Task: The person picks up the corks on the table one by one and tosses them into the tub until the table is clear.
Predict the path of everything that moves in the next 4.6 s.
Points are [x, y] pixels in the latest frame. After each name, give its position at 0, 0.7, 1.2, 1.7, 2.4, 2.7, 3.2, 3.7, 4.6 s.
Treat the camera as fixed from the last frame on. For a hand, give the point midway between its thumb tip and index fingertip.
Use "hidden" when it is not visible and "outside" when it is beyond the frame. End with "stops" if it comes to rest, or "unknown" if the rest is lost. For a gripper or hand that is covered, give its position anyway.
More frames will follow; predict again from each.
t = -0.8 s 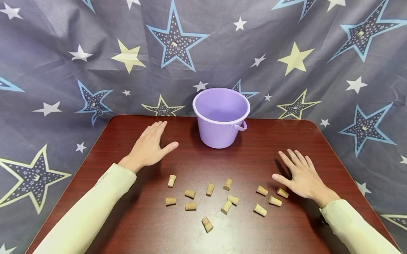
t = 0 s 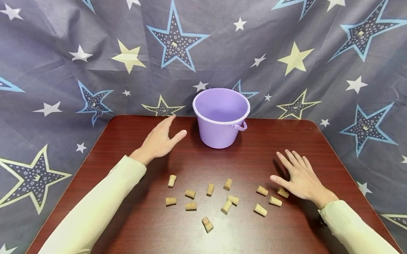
left hand: [175, 123] [182, 115] [185, 109] [188, 105] [191, 101] stops
right hand: [268, 164] [266, 166] [264, 166] [264, 166] [263, 167] [262, 168] [260, 169] [260, 170] [254, 181]

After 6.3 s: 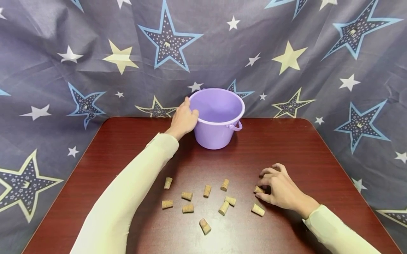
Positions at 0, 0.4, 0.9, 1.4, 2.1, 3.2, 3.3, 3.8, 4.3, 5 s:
tan wine cork: [259, 190] [258, 188] [258, 180] [257, 171] [256, 158] [252, 146] [252, 145] [249, 139] [246, 131] [245, 124]
right hand: [251, 190] [252, 188] [250, 182] [250, 173] [249, 160] [245, 148] [244, 146] [241, 141] [239, 134] [237, 127]

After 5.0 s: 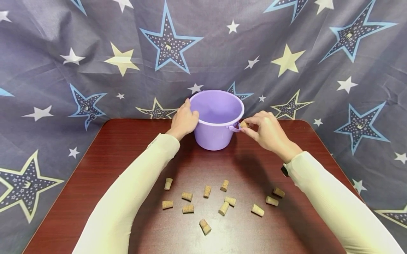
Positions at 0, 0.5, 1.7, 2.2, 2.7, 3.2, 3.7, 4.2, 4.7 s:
tan wine cork: [244, 125] [241, 122] [231, 112] hidden hidden hidden hidden hidden hidden
right hand: [237, 128] [234, 124] [225, 116] [221, 113] [228, 110] [233, 114] [238, 124] [244, 132] [247, 139]

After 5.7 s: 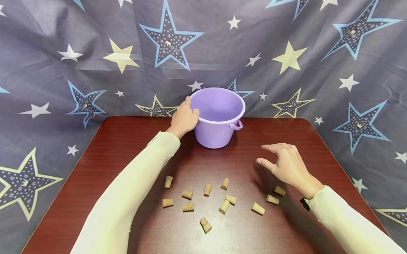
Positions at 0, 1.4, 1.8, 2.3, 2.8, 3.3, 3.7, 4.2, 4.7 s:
tan wine cork: [280, 191] [280, 191] [280, 191] [280, 191] [279, 189] [278, 186] [274, 181] [270, 171] [268, 158]
right hand: [254, 153] [266, 172] [269, 178] [271, 187] [271, 190] [270, 187] [264, 180] [261, 170] [260, 156]

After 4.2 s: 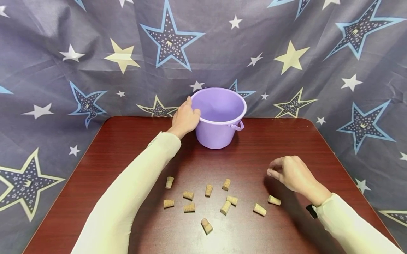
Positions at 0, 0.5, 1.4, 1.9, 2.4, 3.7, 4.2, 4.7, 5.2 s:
tan wine cork: [272, 171] [269, 158] [262, 146] [259, 140] [255, 131] [245, 115] [240, 112] [236, 109] [231, 109]
right hand: [262, 170] [261, 157] [254, 145] [251, 138] [247, 131] [236, 115] [233, 112] [229, 109] [224, 110]

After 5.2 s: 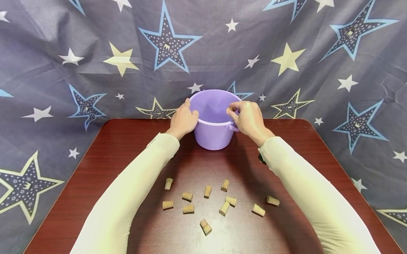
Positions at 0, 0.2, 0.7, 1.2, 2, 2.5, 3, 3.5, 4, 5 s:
right hand: [222, 112] [221, 112] [224, 110] [230, 116] [239, 127] [244, 137] [247, 146] [247, 154] [249, 162] [256, 179]

